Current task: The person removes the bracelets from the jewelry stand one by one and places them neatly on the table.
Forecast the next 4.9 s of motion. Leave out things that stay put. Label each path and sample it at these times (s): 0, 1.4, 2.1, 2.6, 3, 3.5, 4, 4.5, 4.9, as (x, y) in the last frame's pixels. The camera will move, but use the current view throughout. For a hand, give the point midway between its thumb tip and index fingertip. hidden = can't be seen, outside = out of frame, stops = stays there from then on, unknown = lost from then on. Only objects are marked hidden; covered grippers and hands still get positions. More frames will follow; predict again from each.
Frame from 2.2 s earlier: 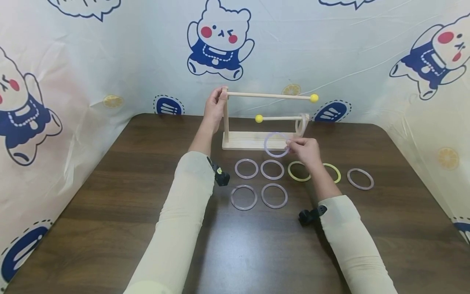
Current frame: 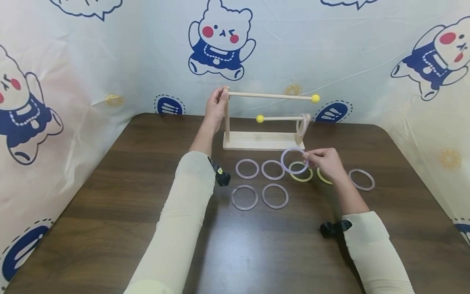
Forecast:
purple bracelet: (295, 161) (302, 174) (302, 181) (303, 186) (305, 191) (306, 196) stops
right hand: (298, 156) (305, 167) (305, 173) (305, 177) (305, 182) (306, 188) stops

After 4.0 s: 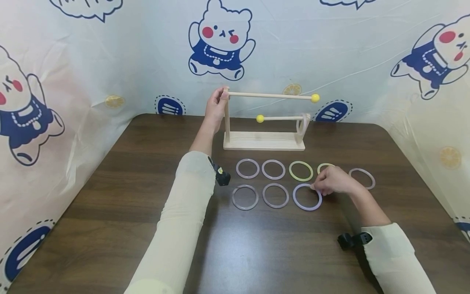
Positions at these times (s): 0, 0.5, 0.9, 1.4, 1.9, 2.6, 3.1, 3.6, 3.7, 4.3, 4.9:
right hand: (308, 190) (309, 191) (308, 188) (307, 168) (304, 148) (302, 133) (300, 126) (298, 124) stops

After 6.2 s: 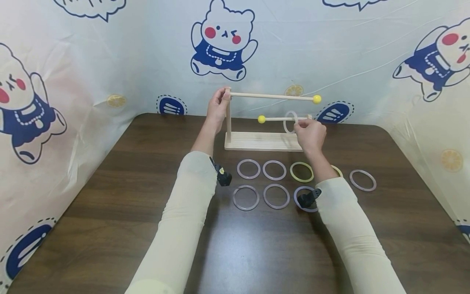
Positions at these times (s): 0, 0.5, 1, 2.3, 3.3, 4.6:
pale pink bracelet: (291, 123) (288, 123) (286, 123) (277, 122) (272, 122) (265, 122)
right hand: (291, 122) (288, 122) (286, 123) (277, 122) (272, 123) (268, 123)

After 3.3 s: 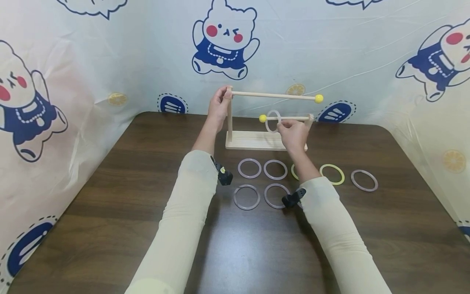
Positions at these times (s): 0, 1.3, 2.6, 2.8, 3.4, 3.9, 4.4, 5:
pale pink bracelet: (274, 121) (266, 121) (275, 130) (275, 132) (277, 138) (280, 143) (281, 146) (287, 146)
right hand: (273, 122) (270, 122) (278, 130) (280, 132) (280, 135) (284, 141) (284, 143) (291, 144)

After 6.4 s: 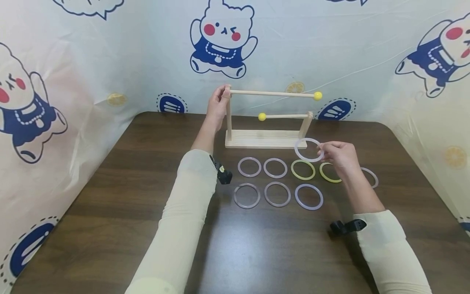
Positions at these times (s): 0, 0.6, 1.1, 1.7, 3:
pale pink bracelet: (309, 150) (319, 156) (324, 164) (330, 175) (343, 194)
right hand: (313, 147) (323, 153) (328, 161) (334, 171) (348, 189)

